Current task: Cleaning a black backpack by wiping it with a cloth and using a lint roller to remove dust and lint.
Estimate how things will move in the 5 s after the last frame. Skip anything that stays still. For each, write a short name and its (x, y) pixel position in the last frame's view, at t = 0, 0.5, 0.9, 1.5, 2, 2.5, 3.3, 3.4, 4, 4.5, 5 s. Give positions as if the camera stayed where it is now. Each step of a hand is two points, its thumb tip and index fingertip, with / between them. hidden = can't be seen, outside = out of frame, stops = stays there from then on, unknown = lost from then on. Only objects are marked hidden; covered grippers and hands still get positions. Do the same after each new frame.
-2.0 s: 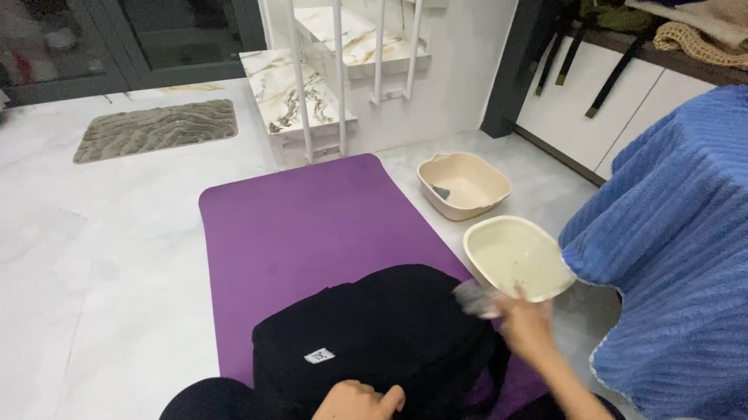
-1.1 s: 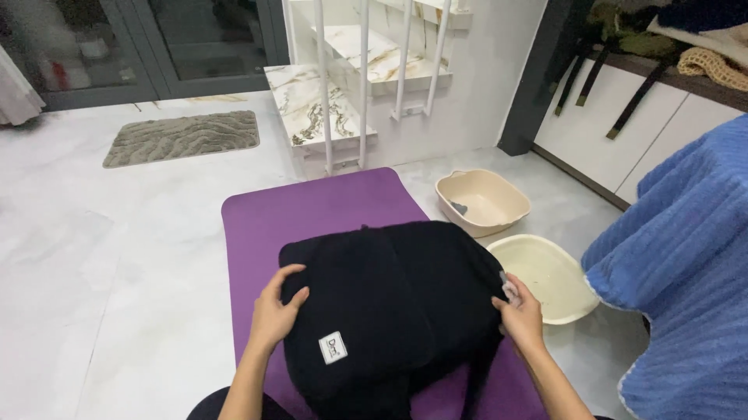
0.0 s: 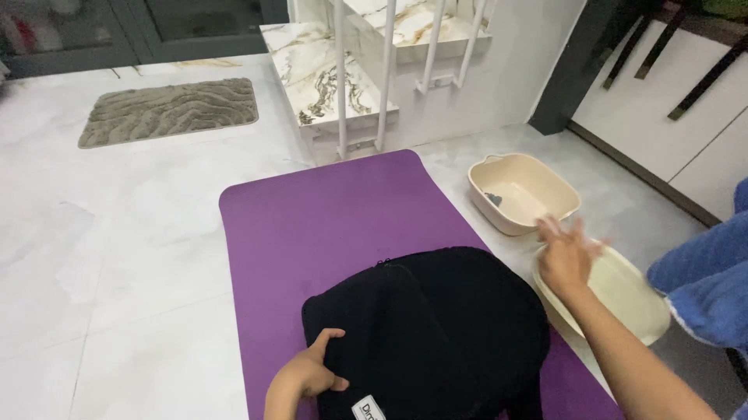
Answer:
black backpack: (423, 338) (426, 351) (431, 362) (436, 365) (442, 369) (440, 369) (428, 382) (432, 380) (416, 375) (410, 364) (410, 364)
pink and grey cloth: (549, 229) (381, 323) (427, 285) (386, 290) outside (496, 368) (513, 343) (492, 310) outside (632, 419) (646, 403)
left hand: (338, 391)/(339, 336) (334, 397)/(337, 343) (329, 389)/(337, 335) (322, 357)/(322, 327) (315, 345)/(295, 330) (319, 350)/(302, 352) (321, 355)/(303, 356) (324, 359)/(307, 360) (325, 367)/(304, 362) outside outside
right hand: (552, 250)/(541, 223) (391, 333)/(380, 346) (430, 276)/(419, 264) (393, 286)/(383, 282) (436, 383)/(455, 406) (457, 330)/(479, 355) (535, 306)/(534, 336) (505, 292)/(496, 301) (665, 388)/(672, 416) (659, 408)/(643, 392) (675, 406)/(667, 380)

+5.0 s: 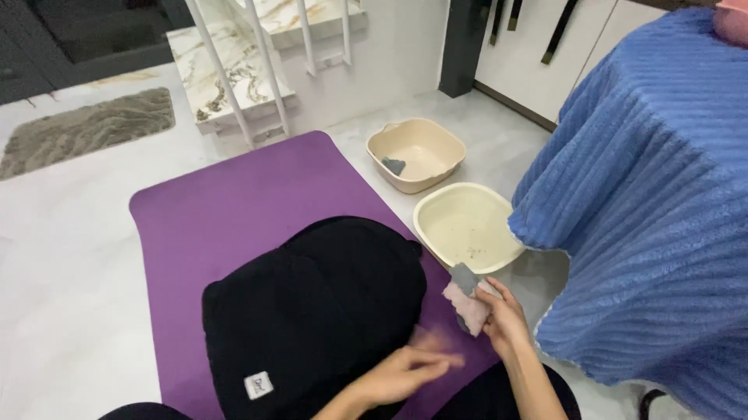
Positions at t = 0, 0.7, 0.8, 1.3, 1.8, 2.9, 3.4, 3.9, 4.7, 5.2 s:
black backpack: (313, 317) (313, 317) (328, 301) (305, 298) (309, 296) (317, 292) (317, 292) (318, 298) (321, 308) (322, 300)
pink and grey cloth: (469, 297) (321, 257) (323, 249) (381, 255) (378, 253) (331, 217) (420, 227) (379, 274) (404, 275) (338, 357)
left hand: (443, 368)/(459, 364) (315, 257)/(311, 252) (317, 249)/(313, 240) (376, 262)/(376, 251) (377, 261)/(379, 249) (327, 227)/(329, 221) (416, 230)/(420, 230) (412, 287)/(408, 287) (406, 284)/(405, 278) (338, 386)/(335, 387)
right hand: (482, 294)/(488, 278) (389, 277)/(410, 245) (401, 280)/(407, 256) (403, 250)/(416, 236) (412, 244)/(416, 258) (407, 236)/(410, 252) (429, 230)/(418, 230) (414, 239)/(428, 255) (411, 283)/(412, 293) (421, 271)/(417, 278)

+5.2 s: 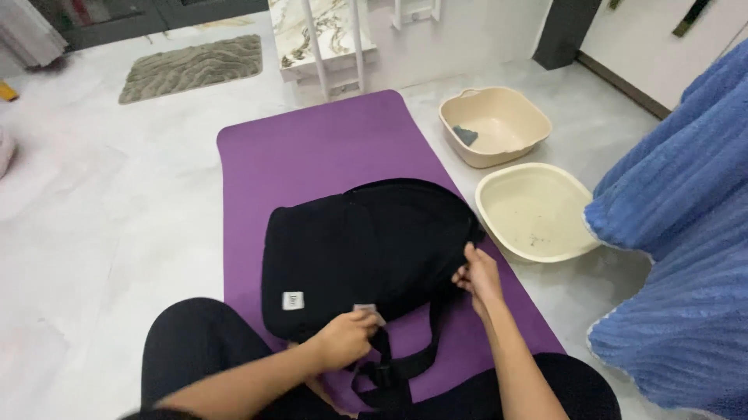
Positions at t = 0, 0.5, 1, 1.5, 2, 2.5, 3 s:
pink and grey cloth: (368, 314) (372, 283) (375, 294) (349, 288) (395, 292) (468, 226) (487, 202)
left hand: (365, 341)/(362, 342) (373, 281)/(374, 281) (365, 302)/(367, 300) (347, 269)/(352, 284) (377, 244)/(388, 257) (444, 195)/(460, 209) (477, 144)/(478, 150)
right hand: (469, 245)/(463, 252) (426, 271)/(419, 287) (422, 272)/(417, 291) (431, 267)/(420, 289) (437, 275)/(433, 265) (489, 221)/(467, 219) (529, 215)/(503, 216)

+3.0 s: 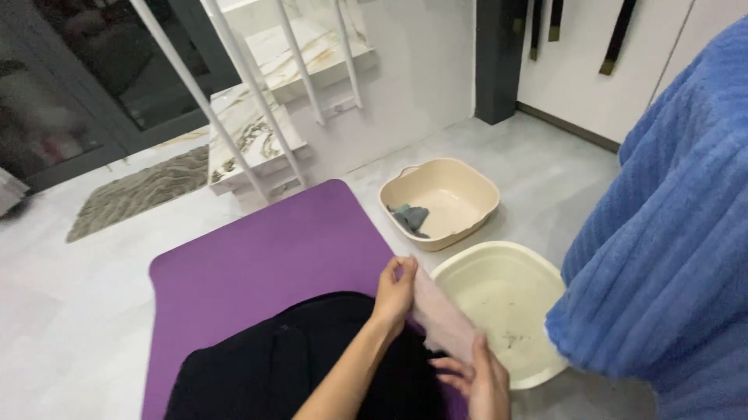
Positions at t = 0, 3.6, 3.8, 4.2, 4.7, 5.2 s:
pink and grey cloth: (442, 315) (427, 239) stops
orange and white brush: hidden outside (606, 393) outside outside outside
blue ribbed table cover: (666, 233) (666, 233) (666, 233) (666, 233) outside outside

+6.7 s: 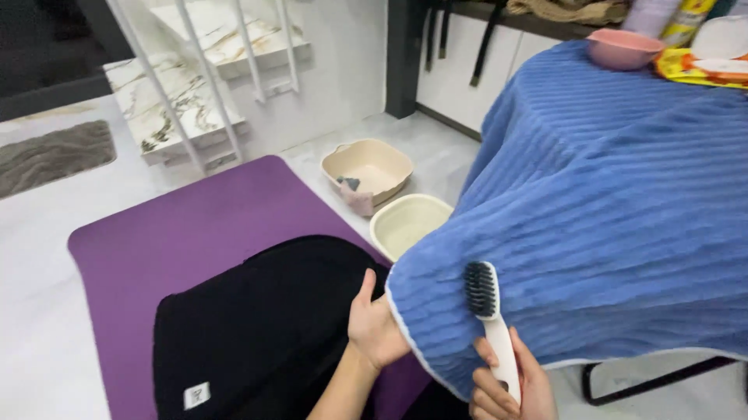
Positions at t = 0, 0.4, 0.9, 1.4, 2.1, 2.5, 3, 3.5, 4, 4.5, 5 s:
black backpack: (267, 336) (267, 336) (229, 346) (213, 331) (249, 342) (196, 349) (220, 337) (217, 327) (245, 330) (239, 327) (228, 321)
orange and white brush: (493, 327) (399, 332) (285, 319) (362, 283) (336, 295) (282, 272) (235, 272) (235, 327) (312, 242) (225, 290) (249, 258)
blue ribbed table cover: (584, 216) (538, 232) stops
left hand: (372, 267)/(428, 267) (260, 284)/(293, 274) (168, 350)/(132, 350) (132, 301)/(139, 309) (172, 359)/(160, 396) (119, 314)/(146, 337) (155, 310)/(167, 333) (169, 332)/(162, 354) (186, 354)/(177, 364) (174, 366)/(157, 375) (168, 363)/(154, 374)
right hand: (510, 332)/(497, 365) (407, 328)/(394, 345) (285, 337)/(299, 312) (359, 316)/(371, 298) (354, 298)/(360, 295) (268, 290)/(300, 287) (225, 283)/(250, 288) (244, 315)/(257, 315) (296, 257)/(313, 260) (229, 307)/(234, 302) (256, 267)/(271, 269)

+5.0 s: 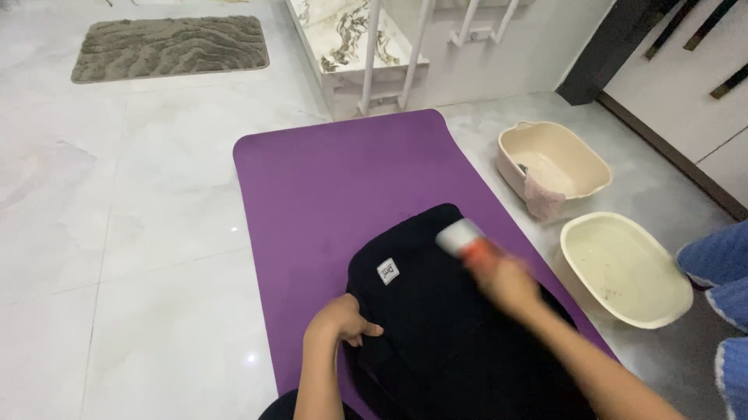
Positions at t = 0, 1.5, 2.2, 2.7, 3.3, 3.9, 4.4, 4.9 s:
black backpack: (458, 321) (449, 315) (450, 319) (460, 328) (473, 311) (491, 309) stops
pink and grey cloth: (542, 199) (542, 199) (542, 199) (542, 199) (542, 199) (532, 235) (559, 213) (592, 317)
orange and white brush: (470, 247) (483, 207) (485, 205) (454, 254) (746, 327) (655, 367) (705, 344) (728, 331)
left hand: (378, 336)/(360, 341) (374, 344)/(360, 349) (377, 342)/(361, 349) (366, 324)/(353, 329) (425, 285)/(415, 263) (536, 225)/(503, 232) (559, 229)/(564, 207) (615, 346)/(608, 328)
right hand: (486, 265)/(488, 267) (467, 232)/(473, 221) (468, 226)/(468, 216) (473, 275)/(467, 252) (727, 349)/outside (633, 372)/(633, 382) (684, 336)/(684, 347) (708, 315)/(709, 327)

